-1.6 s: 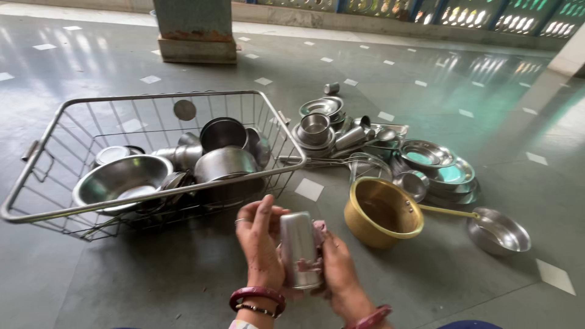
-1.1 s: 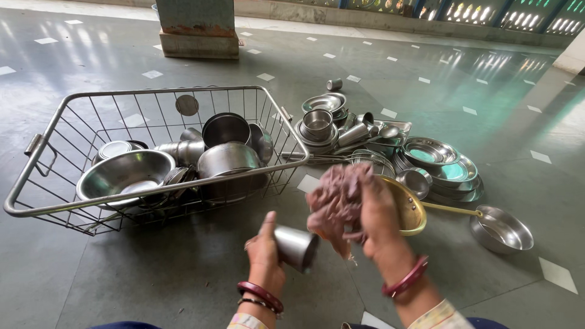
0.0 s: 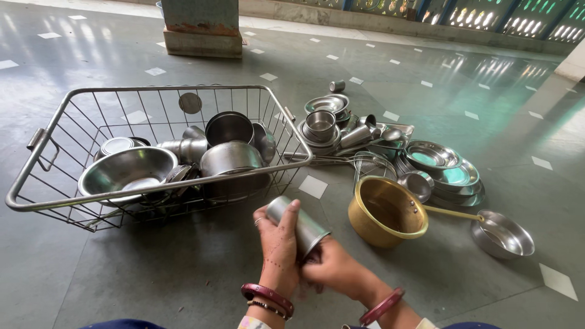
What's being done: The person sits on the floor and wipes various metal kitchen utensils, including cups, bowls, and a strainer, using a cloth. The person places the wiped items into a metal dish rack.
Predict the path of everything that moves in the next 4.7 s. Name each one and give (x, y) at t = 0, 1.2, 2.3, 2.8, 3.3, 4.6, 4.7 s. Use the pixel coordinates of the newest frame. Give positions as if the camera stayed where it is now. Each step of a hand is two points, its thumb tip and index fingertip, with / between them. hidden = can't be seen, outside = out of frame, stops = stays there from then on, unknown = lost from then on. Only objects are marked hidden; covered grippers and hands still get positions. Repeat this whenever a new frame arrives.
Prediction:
tall steel tumbler: (300, 227) (277, 198) (299, 230) (306, 229) (302, 225) (287, 215) (289, 206)
pink wiping cloth: (313, 254) (357, 232) (319, 216) (330, 236) (331, 235) (318, 265) (316, 256)
left hand: (293, 203)/(276, 206) (259, 195)/(262, 198) (303, 196)/(299, 216) (295, 194)/(287, 212) (298, 191)/(293, 210) (267, 187)/(260, 214) (281, 186)/(270, 205)
right hand: (302, 267)/(291, 249) (359, 225)/(352, 204) (302, 257)/(311, 209) (304, 265)/(313, 209) (308, 256)/(306, 204) (313, 217)/(293, 235) (317, 206)/(297, 229)

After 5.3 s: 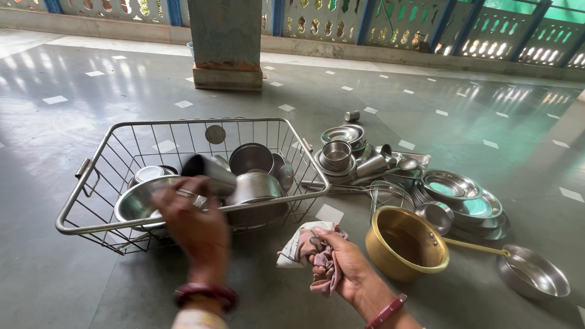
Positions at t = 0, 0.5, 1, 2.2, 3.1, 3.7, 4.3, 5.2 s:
tall steel tumbler: (209, 175) (162, 197) stops
pink wiping cloth: (313, 254) (320, 261) (422, 249) (486, 235) (491, 232) (460, 213) (388, 239) (371, 223)
brass saucepan with long handle: (407, 242) (407, 242) (407, 242) (493, 256) (492, 263) stops
small steel bowl: (434, 218) (434, 218) (434, 218) (434, 218) (439, 210) (397, 245) (363, 273) (352, 264)
left hand: (210, 188)/(206, 182) (225, 200)/(217, 189) (379, 256)/(378, 243) (466, 248)/(451, 239) (468, 222)/(458, 217) (400, 229)/(394, 225) (369, 253)/(359, 243) (349, 232)/(343, 234)
right hand: (318, 228)/(316, 240) (328, 236)/(322, 245) (453, 234)/(430, 230) (512, 221)/(500, 220) (519, 223)/(501, 218) (471, 208)/(461, 200) (387, 238)/(387, 235) (375, 243)/(373, 231)

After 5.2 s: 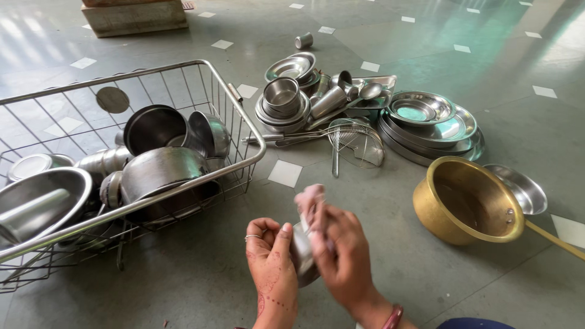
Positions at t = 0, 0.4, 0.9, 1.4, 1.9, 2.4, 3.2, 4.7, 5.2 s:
pink wiping cloth: (313, 208) (330, 217) (347, 218) (334, 208) (313, 202) (322, 216) (341, 225) (331, 216) (342, 272)
small steel bowl: (303, 253) (314, 251) (333, 243) (334, 249) (314, 256) (344, 243) (299, 233) (321, 260) (312, 255)
left hand: (287, 224)/(279, 227) (292, 220)/(282, 238) (319, 241)/(323, 234) (317, 236)/(320, 244) (303, 229)/(311, 238) (336, 249)/(339, 254) (271, 224)/(279, 224) (284, 237)/(303, 242) (311, 236)/(298, 226)
right hand: (320, 238)/(316, 220) (344, 228)/(326, 214) (363, 212)/(340, 208) (351, 213)/(335, 209) (320, 244)/(315, 221) (364, 214)/(333, 211) (345, 213)/(326, 206) (341, 208)/(316, 215) (342, 230)/(322, 240)

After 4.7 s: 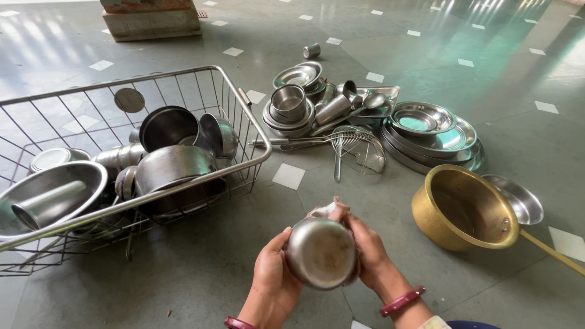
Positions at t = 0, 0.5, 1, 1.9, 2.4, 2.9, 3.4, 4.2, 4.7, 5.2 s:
pink wiping cloth: (333, 214) (341, 267) (299, 258) (296, 257) (308, 276) (308, 252) (293, 278) (285, 299) (329, 239) (306, 244)
small steel bowl: (322, 253) (314, 248) (285, 245) (285, 227) (293, 236) (297, 230) (291, 236) (285, 259) (277, 244) (299, 243)
left hand: (287, 232)/(305, 237) (313, 231)/(301, 222) (277, 213)/(285, 222) (259, 208)/(285, 212) (296, 236)/(290, 202) (278, 210)/(291, 211) (292, 230)/(290, 211) (278, 225)/(290, 237) (247, 218)/(282, 208) (282, 227)/(298, 205)
right hand: (343, 206)/(318, 213) (342, 227)/(323, 236) (294, 276)/(293, 277) (288, 268)/(291, 256) (301, 259)/(297, 253) (296, 280)/(292, 272) (289, 275)/(279, 263) (284, 299)/(281, 277) (345, 224)/(328, 214) (309, 239)/(305, 222)

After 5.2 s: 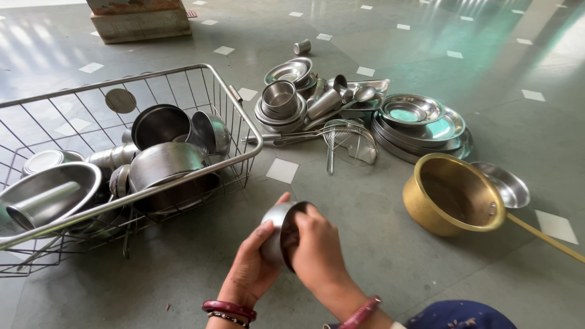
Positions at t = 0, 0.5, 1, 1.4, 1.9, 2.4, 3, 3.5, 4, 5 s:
pink wiping cloth: (292, 236) (290, 202) (221, 258) (215, 269) (211, 271) (208, 273) (215, 262) (221, 252) (206, 229) (233, 207)
small steel bowl: (285, 235) (259, 243) (190, 231) (196, 248) (196, 262) (195, 254) (201, 262) (185, 258) (185, 245) (168, 255)
left hand: (267, 219)/(284, 198) (237, 210)/(276, 203) (152, 218)/(196, 184) (141, 215)/(195, 200) (161, 237)/(207, 208) (149, 229)/(194, 218) (167, 238)/(210, 212) (124, 236)/(187, 217) (130, 232)/(187, 213) (130, 242)/(174, 205)
right hand: (295, 230)/(291, 215) (287, 255)/(278, 245) (205, 213)/(193, 212) (218, 253)/(208, 248) (221, 272)/(223, 261) (205, 279)/(197, 273) (218, 257)/(216, 245) (214, 224)/(207, 208) (207, 213)/(198, 194) (195, 224)/(196, 219)

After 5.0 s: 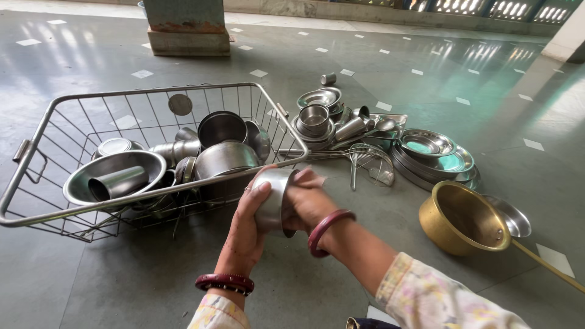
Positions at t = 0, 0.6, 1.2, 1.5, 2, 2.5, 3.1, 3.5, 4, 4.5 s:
pink wiping cloth: (305, 183) (308, 182) (312, 182) (286, 208) (285, 248) (311, 175) (342, 183) (283, 238) (292, 193) (301, 236)
small steel bowl: (275, 201) (268, 203) (284, 204) (280, 205) (284, 209) (273, 203) (273, 201) (280, 204) (278, 197) (285, 205)
left hand: (261, 185)/(276, 171) (248, 176)/(279, 182) (265, 182)/(287, 176) (258, 175)/(285, 182) (274, 182)/(291, 194) (238, 183)/(272, 178) (232, 181)/(269, 176) (263, 183)/(286, 190) (257, 176)/(280, 168) (266, 178)/(294, 187)
right hand: (278, 191)/(275, 189) (292, 230)/(282, 216) (287, 194)/(281, 185) (279, 230)/(272, 219) (284, 225)/(285, 202) (325, 154)/(304, 156) (346, 168)/(331, 165) (285, 213)/(276, 197) (285, 183)/(283, 176) (299, 226)/(299, 218)

